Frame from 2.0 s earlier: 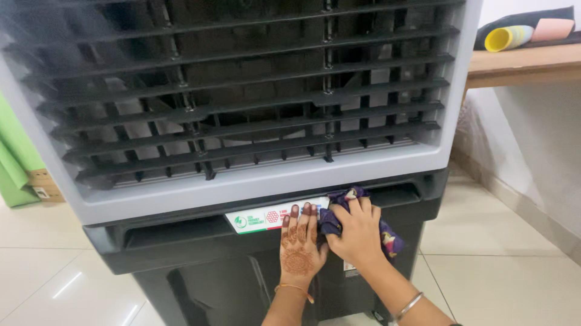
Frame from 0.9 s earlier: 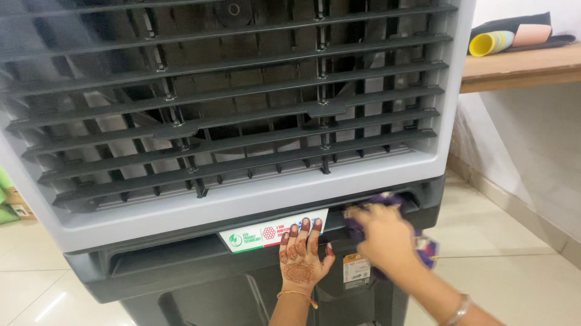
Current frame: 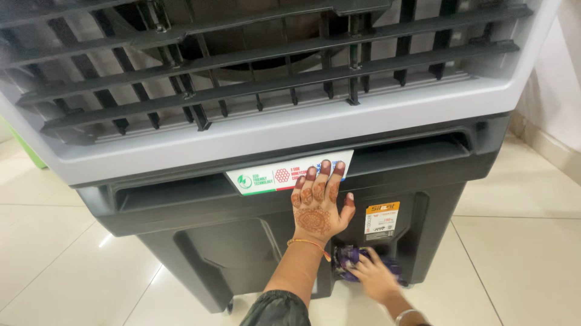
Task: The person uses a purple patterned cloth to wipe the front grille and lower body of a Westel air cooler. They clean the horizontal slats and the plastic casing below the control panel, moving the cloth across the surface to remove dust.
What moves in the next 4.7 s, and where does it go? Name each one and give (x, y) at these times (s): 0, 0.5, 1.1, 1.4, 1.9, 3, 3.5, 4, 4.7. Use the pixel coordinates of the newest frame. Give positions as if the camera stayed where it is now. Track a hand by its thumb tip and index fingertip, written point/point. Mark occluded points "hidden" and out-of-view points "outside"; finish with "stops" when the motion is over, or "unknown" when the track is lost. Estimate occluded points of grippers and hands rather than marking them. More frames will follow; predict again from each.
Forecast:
purple patterned cloth: (356, 263) (413, 213) (385, 263) (415, 214) (431, 253) (376, 268) (352, 210) (338, 289) (301, 220)
left hand: (349, 194)/(340, 166) (349, 191)/(342, 162) (350, 192)/(344, 164) (351, 191)/(344, 164) (351, 187)/(343, 160) (350, 190)/(341, 162) (355, 220)/(344, 179) (338, 283)/(322, 253) (278, 237)/(275, 225)
right hand: (363, 279)/(348, 264) (411, 232)/(416, 211) (398, 281)/(382, 269) (415, 231)/(413, 217) (409, 250)/(440, 240) (380, 252)/(366, 248) (321, 248)/(340, 222) (337, 280)/(327, 252) (313, 241)/(302, 216)

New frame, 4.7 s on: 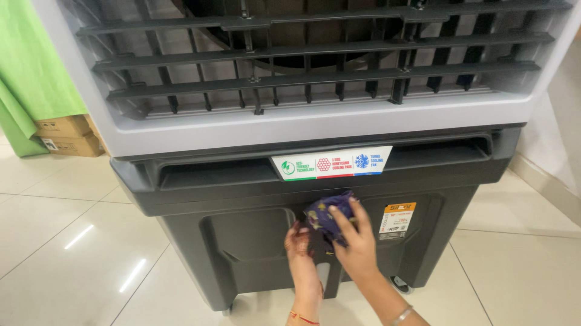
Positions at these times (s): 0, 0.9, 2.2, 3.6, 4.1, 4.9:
purple patterned cloth: (330, 217) (301, 237) (341, 251) (336, 247) (333, 219) (294, 253)
left hand: (304, 234)/(298, 224) (277, 237)/(285, 225) (316, 226)/(285, 217) (319, 261)/(298, 237) (302, 254)/(292, 239) (259, 261)/(264, 251)
right hand: (339, 239)/(334, 212) (298, 260)/(286, 245) (344, 274)/(337, 249) (339, 265)/(345, 238) (329, 240)/(327, 211) (299, 273)/(284, 255)

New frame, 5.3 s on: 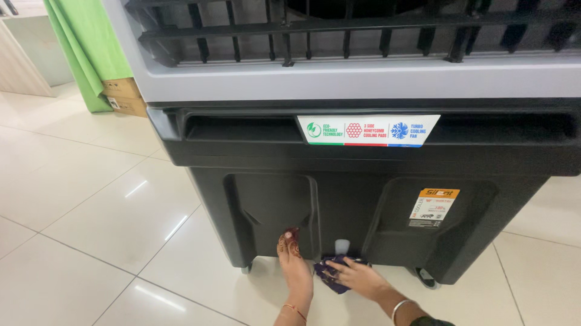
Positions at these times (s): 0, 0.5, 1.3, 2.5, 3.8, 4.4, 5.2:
purple patterned cloth: (336, 273) (369, 217) (239, 206) (257, 230) (257, 240) (300, 207) (529, 175)
left hand: (287, 235)/(294, 231) (329, 243)/(319, 224) (241, 218)/(224, 209) (277, 237)/(272, 229) (254, 229)/(258, 226) (308, 237)/(304, 221) (350, 239)/(339, 205)
right hand: (351, 283)/(335, 274) (373, 234)/(378, 211) (369, 201)/(394, 177) (292, 241)/(279, 216) (339, 252)/(331, 226) (330, 242)/(325, 223) (496, 187)/(533, 169)

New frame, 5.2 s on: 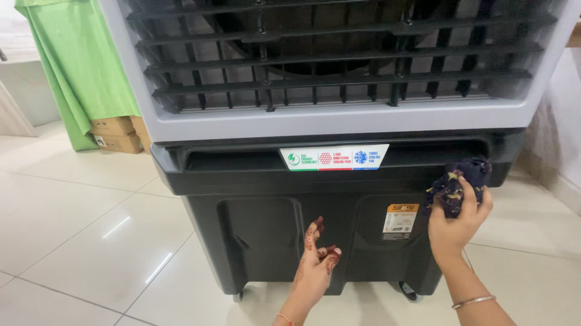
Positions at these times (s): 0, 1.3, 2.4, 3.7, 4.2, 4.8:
purple patterned cloth: (458, 186) (245, 181) (156, 162) (224, 299) (170, 212) (278, 275)
left hand: (328, 247)/(319, 219) (250, 200)/(232, 187) (164, 164)/(147, 157) (229, 288)/(211, 280) (162, 198)/(165, 194) (267, 259)/(270, 255)
right hand: (438, 197)/(460, 180) (254, 208)/(246, 177) (322, 177)/(338, 157) (312, 191)/(337, 159) (308, 189)/(332, 160) (300, 186)/(327, 153)

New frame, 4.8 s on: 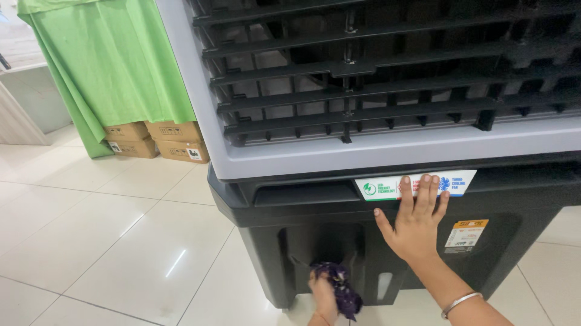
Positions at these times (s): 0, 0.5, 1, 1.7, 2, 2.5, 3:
purple patterned cloth: (338, 286) (421, 225) (409, 198) (491, 194) (562, 190) (477, 198) (536, 182)
left hand: (325, 270)/(327, 266) (400, 236)/(394, 208) (339, 205)/(334, 196) (335, 203)/(331, 198) (334, 205)/(330, 199) (339, 207)/(330, 198) (333, 207)/(321, 195)
right hand: (376, 212)/(408, 179) (419, 242)/(437, 212) (397, 224)/(395, 207) (474, 223)/(462, 186) (555, 209)/(551, 175) (473, 216)/(472, 181) (531, 203)/(535, 163)

